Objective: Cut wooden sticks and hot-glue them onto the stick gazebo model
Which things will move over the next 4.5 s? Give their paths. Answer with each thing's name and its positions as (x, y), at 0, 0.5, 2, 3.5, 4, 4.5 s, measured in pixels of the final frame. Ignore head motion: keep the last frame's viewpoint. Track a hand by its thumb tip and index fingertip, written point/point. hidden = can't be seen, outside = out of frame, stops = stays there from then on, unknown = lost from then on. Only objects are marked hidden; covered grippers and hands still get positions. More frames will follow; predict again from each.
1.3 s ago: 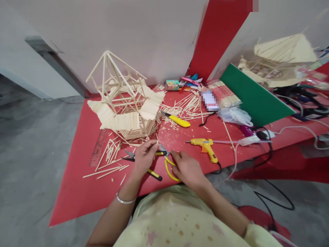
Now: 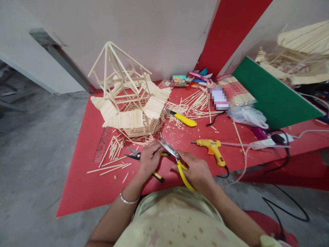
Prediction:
scissors with yellow and red handles: (178, 161) (179, 161) (177, 152) stops
short wooden stick: (160, 143) (161, 143) (147, 122) (143, 118) (144, 118) (141, 114)
left hand: (163, 148)/(168, 150) (161, 147)/(166, 150) (142, 125)/(148, 129) unknown
right hand: (176, 163)/(176, 153) (177, 165)/(177, 151) (147, 131)/(146, 134) (143, 127)/(140, 128) (144, 128)/(141, 127) (177, 138)/(174, 134)

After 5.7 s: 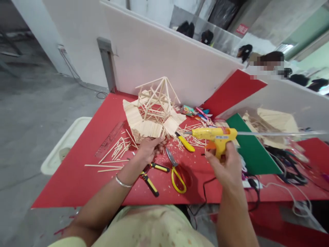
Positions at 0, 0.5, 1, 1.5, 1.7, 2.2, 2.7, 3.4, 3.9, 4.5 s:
yellow hot glue gun: (218, 137) (186, 119) (179, 119) (179, 120) (178, 120) (179, 120) (178, 124) (181, 119) stops
right hand: (203, 149)/(213, 145) (187, 126)/(194, 121) (184, 124)/(187, 117) (184, 126)/(187, 119) (184, 126)/(187, 122) (185, 126)/(188, 123) (184, 129)/(186, 124) (186, 125)/(190, 122) stops

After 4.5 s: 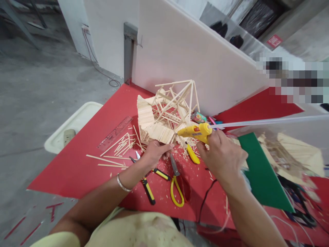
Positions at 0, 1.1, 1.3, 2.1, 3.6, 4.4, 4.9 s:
left hand: (175, 144)/(172, 151) (169, 143)/(170, 148) stops

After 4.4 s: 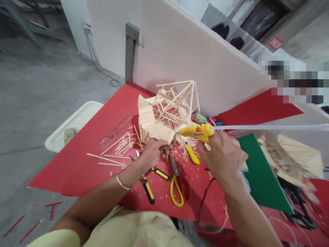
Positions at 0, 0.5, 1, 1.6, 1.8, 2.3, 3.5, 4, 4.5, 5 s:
yellow hot glue gun: (199, 132) (199, 133) (199, 135) (213, 141) (217, 145) (216, 151) (212, 152) stops
right hand: (204, 140)/(211, 137) (204, 141)/(210, 139) (202, 142)/(209, 141) (201, 149)/(215, 154) (201, 153)/(215, 159) (201, 158)/(212, 160) (199, 159)/(210, 159) (198, 159)/(209, 161) stops

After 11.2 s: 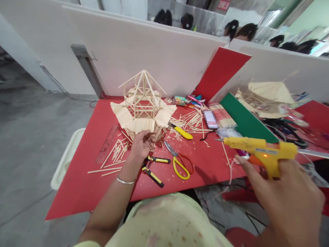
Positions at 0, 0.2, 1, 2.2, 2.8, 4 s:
yellow hot glue gun: hidden (224, 153) (189, 147) (193, 147) stops

